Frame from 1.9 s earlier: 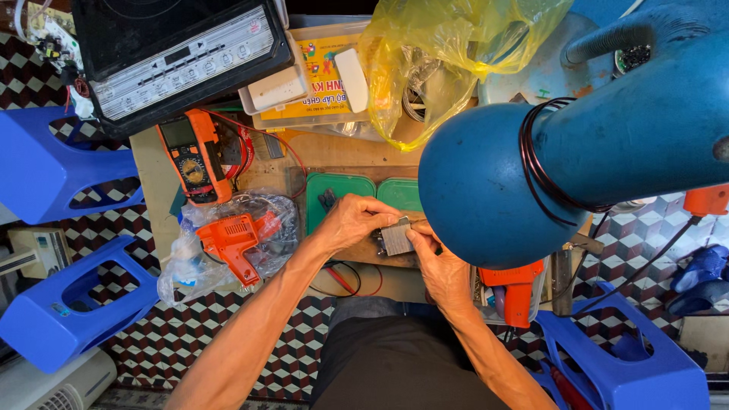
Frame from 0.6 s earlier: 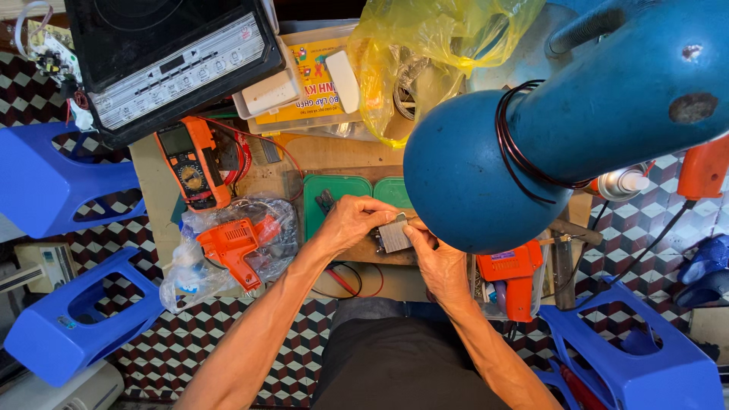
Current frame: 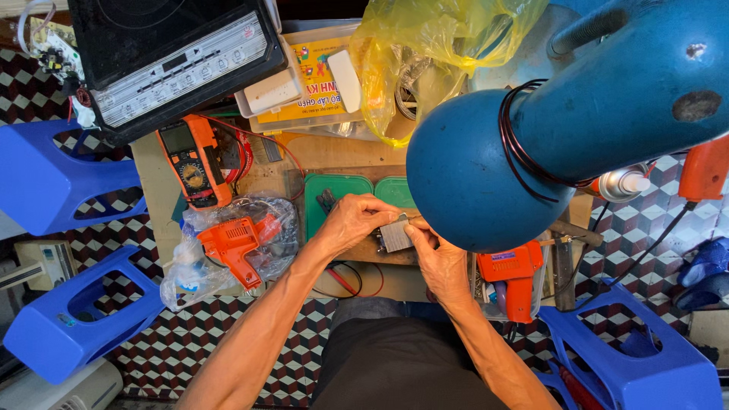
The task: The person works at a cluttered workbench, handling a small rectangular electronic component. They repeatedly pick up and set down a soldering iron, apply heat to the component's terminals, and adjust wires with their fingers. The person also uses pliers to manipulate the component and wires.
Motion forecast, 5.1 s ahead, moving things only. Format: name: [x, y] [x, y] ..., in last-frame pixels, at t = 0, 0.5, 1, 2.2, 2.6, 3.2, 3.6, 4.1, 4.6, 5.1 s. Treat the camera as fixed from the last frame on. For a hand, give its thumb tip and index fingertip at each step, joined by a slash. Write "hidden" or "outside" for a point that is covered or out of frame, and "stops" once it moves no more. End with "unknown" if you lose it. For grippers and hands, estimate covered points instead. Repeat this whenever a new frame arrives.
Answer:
small grey transformer with copper leads: [395, 236] [395, 236] [396, 234] [404, 232] [404, 238] [416, 246] [416, 248] [416, 255] [412, 250] [410, 246]
left hand: [394, 216]/[396, 211] [394, 215]/[398, 209] [399, 245]/[401, 212] [408, 247]/[403, 209] [407, 251]/[400, 215] [415, 265]/[418, 245] [420, 269]/[418, 256] [402, 268]/[403, 260] [406, 279]/[392, 262] [406, 265]/[391, 249]
right hand: [407, 230]/[409, 226] [407, 228]/[410, 225] [409, 228]/[411, 227] outside outside [429, 261]/[423, 256] [444, 258]/[433, 254] [428, 276]/[424, 259] [428, 253]/[428, 246] [422, 245]/[423, 238]

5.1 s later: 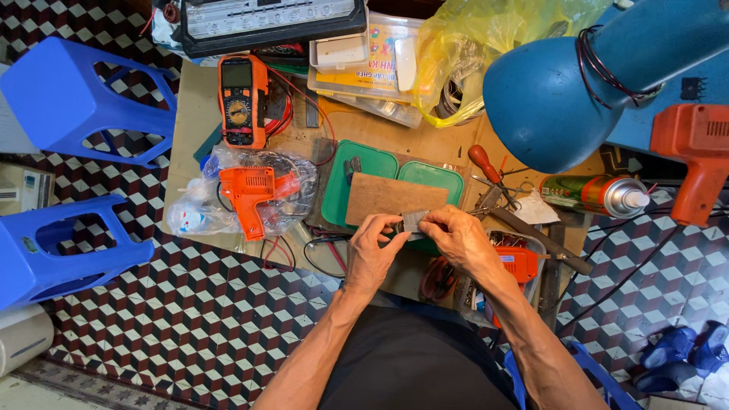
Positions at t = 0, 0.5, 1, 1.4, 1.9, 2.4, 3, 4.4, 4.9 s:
small grey transformer with copper leads: [413, 222] [417, 224] [418, 228] [420, 226] [421, 221] [415, 207] [414, 201] [425, 200] [427, 203]
left hand: [407, 236]/[397, 218] [416, 233]/[414, 221] [416, 235]/[416, 224] [418, 234]/[417, 224] [415, 245]/[417, 217] [416, 214]/[415, 191] [412, 197]/[418, 179] [407, 195]/[413, 184] [411, 197]/[416, 187]
right hand: [424, 225]/[425, 223] [428, 222]/[431, 221] [431, 244]/[432, 240] [429, 244]/[433, 233] [429, 236]/[433, 227] [431, 220]/[432, 214] [423, 210]/[425, 202] [420, 218]/[434, 202] [420, 217]/[438, 209]

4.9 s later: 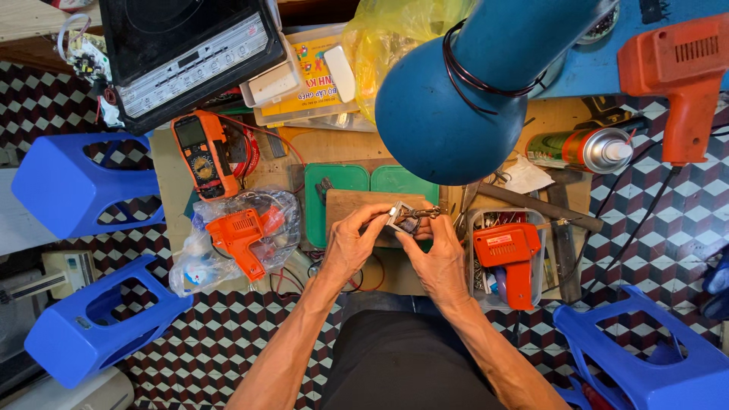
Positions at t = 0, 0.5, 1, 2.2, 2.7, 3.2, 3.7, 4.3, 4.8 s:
small grey transformer with copper leads: [403, 219] [415, 227] [411, 237] [413, 245] [415, 245] [415, 246] stops
left hand: [385, 218]/[390, 206] [393, 223]/[411, 205] [401, 220]/[408, 211] [398, 232]/[403, 224] [397, 235]/[400, 225] [395, 234]/[402, 225] [404, 231]/[410, 225] [407, 238]/[412, 223] [397, 236]/[408, 227]
right hand: [400, 235]/[417, 221] [410, 233]/[425, 217] [413, 238]/[418, 219] [410, 252]/[417, 230] [411, 251]/[418, 229] [414, 255]/[416, 228] [426, 247]/[418, 228] [427, 247]/[422, 230] [435, 235]/[413, 230]

